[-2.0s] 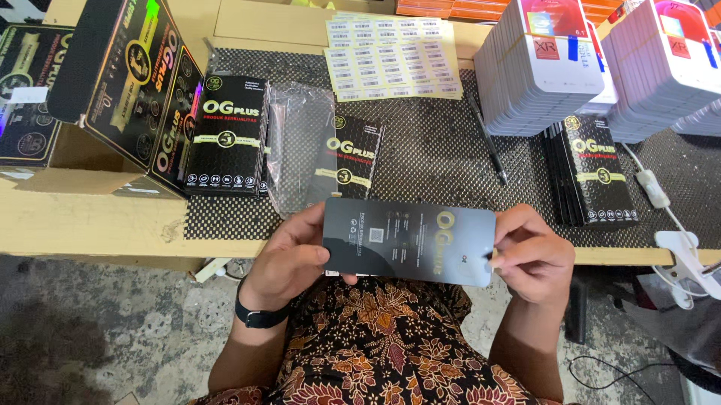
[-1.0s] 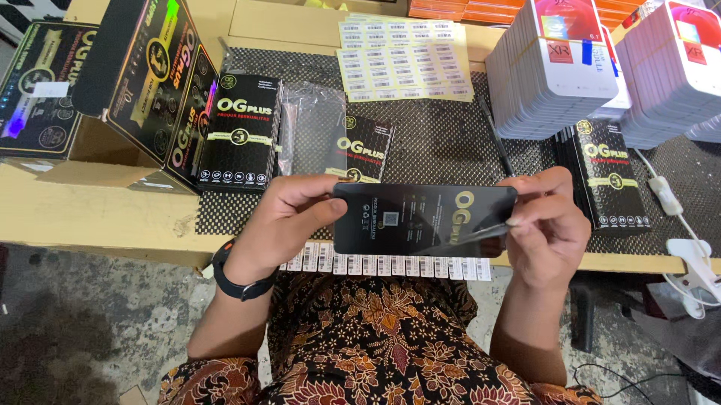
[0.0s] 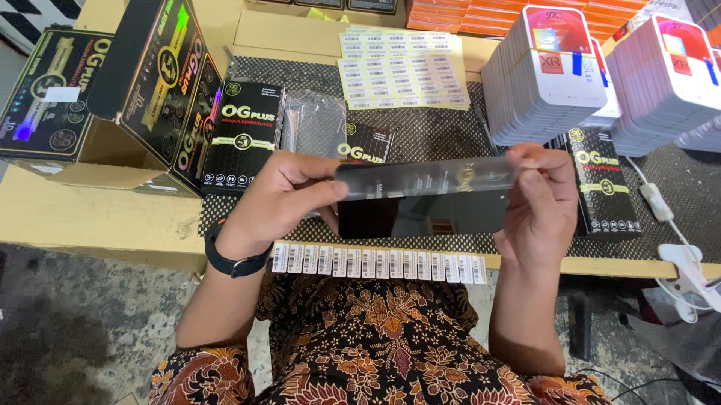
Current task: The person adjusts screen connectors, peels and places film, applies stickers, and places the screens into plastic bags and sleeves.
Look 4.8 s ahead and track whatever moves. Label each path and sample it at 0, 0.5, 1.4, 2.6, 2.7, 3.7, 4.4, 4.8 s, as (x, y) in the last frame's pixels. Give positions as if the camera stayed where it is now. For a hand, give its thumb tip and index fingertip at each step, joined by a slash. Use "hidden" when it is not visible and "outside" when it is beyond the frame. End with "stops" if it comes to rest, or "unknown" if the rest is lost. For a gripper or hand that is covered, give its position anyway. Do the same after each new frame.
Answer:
phone screen with OG Plus film and yellow back: (424, 202) (419, 199) (404, 208) (440, 195) (444, 198) (456, 201) (389, 190) (347, 180)
left hand: (350, 190)/(363, 185) (340, 185)/(353, 183) (341, 227)/(356, 206) (407, 261)/(394, 241) (409, 264)/(398, 245) (417, 264)/(408, 242) (410, 253)/(389, 175) (359, 226)/(382, 197)
right hand: (530, 173)/(534, 169) (526, 181)/(533, 177) (547, 214)/(553, 218) (417, 272)/(406, 232) (424, 260)/(414, 230) (452, 253)/(439, 226) (383, 253)/(396, 195) (409, 286)/(405, 252)

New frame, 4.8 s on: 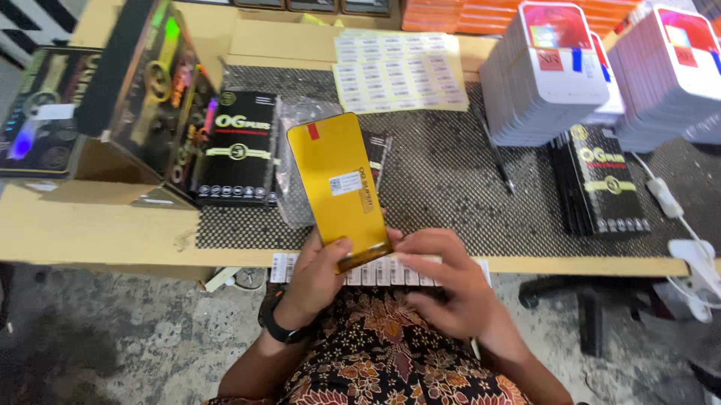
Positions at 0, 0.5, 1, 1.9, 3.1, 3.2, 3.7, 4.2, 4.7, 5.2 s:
phone screen with OG Plus film and yellow back: (338, 191) (340, 197) (383, 218) (394, 228) (397, 232) (397, 233) (399, 234) (405, 244) (345, 207) (432, 226)
white barcode sticker: (484, 270) (484, 270) (515, 264) (416, 205) (415, 213) (414, 213) (411, 212) (416, 225) (348, 176) hidden
left hand: (352, 238)/(374, 207) (353, 278)/(374, 219) (379, 291)/(405, 264) (389, 288)/(407, 243) (387, 291)/(413, 257) (387, 290)/(412, 254) (386, 292)/(418, 269) (382, 305)/(419, 285) (354, 265)/(379, 213) (404, 279)/(406, 209)
right hand: (405, 297)/(399, 263) (518, 315)/(487, 288) (548, 294)/(522, 283) (404, 212)/(428, 203) (407, 218)/(432, 224) (407, 218)/(432, 224) (403, 218)/(457, 185) (425, 217)/(513, 130) (420, 286)/(418, 274) (415, 306)/(411, 242)

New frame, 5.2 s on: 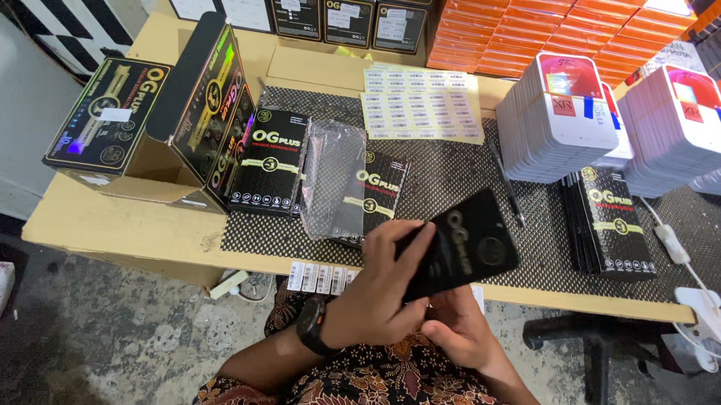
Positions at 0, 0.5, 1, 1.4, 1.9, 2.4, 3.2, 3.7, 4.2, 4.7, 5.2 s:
phone screen with OG Plus film and yellow back: (451, 250) (491, 247) (551, 237) (562, 224) (552, 235) (542, 219) (453, 162) (430, 160) (423, 187) (466, 133) (445, 145)
clear plastic bag: (335, 180) (335, 180) (362, 209) (359, 223) (353, 239) (384, 247) (417, 210) (415, 191) (421, 190) (466, 133) (448, 138)
left hand: (422, 297)/(430, 230) (406, 262)/(385, 191) (374, 250)/(350, 250) (325, 246)/(354, 218) (339, 227)/(355, 226) (377, 234)/(399, 223) (426, 158)/(432, 161) (413, 137)/(416, 138) (414, 136)/(415, 115) (409, 122)/(415, 120) (383, 100)/(393, 95)
right hand: (428, 326)/(428, 264) (464, 278)/(467, 248) (521, 264)/(541, 230) (533, 253)/(557, 218) (523, 267)/(543, 226) (512, 260)/(507, 250) (467, 164)/(449, 162) (421, 186)/(411, 165) (433, 172)/(425, 165) (496, 125)/(493, 125) (530, 124)/(488, 148)

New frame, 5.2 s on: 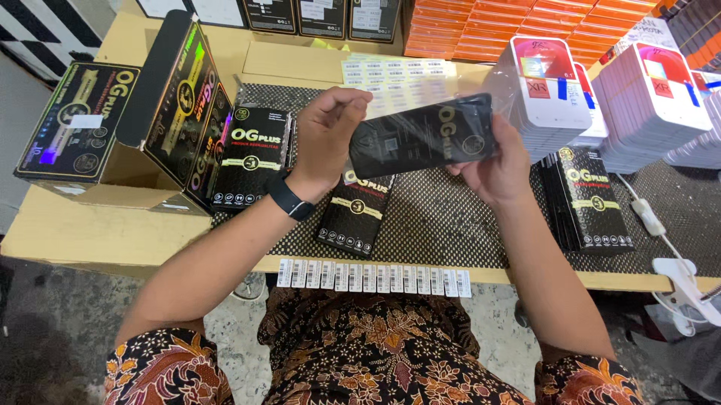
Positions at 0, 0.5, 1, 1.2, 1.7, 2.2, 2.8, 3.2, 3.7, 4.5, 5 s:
phone screen with OG Plus film and yellow back: (424, 136) (424, 119) (429, 142) (430, 142) (439, 145) (438, 144) (434, 142) (433, 140) (446, 138) (495, 133) (503, 153)
clear plastic bag: (426, 129) (429, 112) (429, 134) (430, 135) (439, 143) (436, 144) (434, 142) (433, 140) (446, 138) (497, 134) (505, 153)
black OG Plus sleeve: (356, 205) (356, 205) (356, 205) (356, 205) (356, 205) (356, 205) (356, 205) (356, 205) (356, 205) (377, 199) (378, 155)
left hand: (360, 95)/(370, 89) (362, 101)/(363, 77) (363, 99)/(371, 82) (363, 98)/(374, 89) (370, 112)/(382, 108) (380, 116)/(380, 106) (381, 116)/(381, 101) (384, 122)/(384, 99) (386, 121)/(385, 94) (393, 214)/(423, 152) (387, 194)/(425, 128)
right hand: (505, 112)/(465, 137) (506, 106)/(472, 118) (488, 120)/(483, 101) (496, 119)/(486, 96) (505, 125)/(497, 123) (487, 117)/(489, 126) (478, 117)/(487, 130) (476, 120)/(490, 118) (485, 117)/(489, 111) (550, 109)/(560, 115) (543, 122)/(548, 123)

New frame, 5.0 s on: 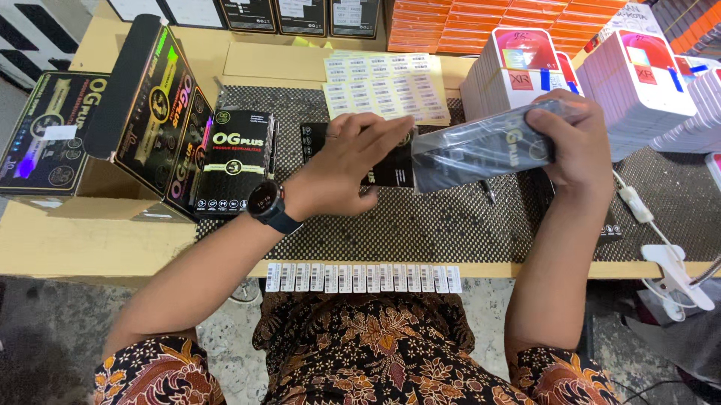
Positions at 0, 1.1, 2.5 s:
phone screen with OG Plus film and yellow back: (490, 146) (426, 157) hidden
clear plastic bag: (492, 146) (434, 157) hidden
black OG Plus sleeve: (358, 155) (365, 161) (469, 144)
left hand: (376, 193)/(409, 125) (390, 186)/(423, 143) (392, 184)/(381, 140)
right hand: (529, 114)/(534, 115) (424, 159)/(417, 139) (488, 164)/(499, 113)

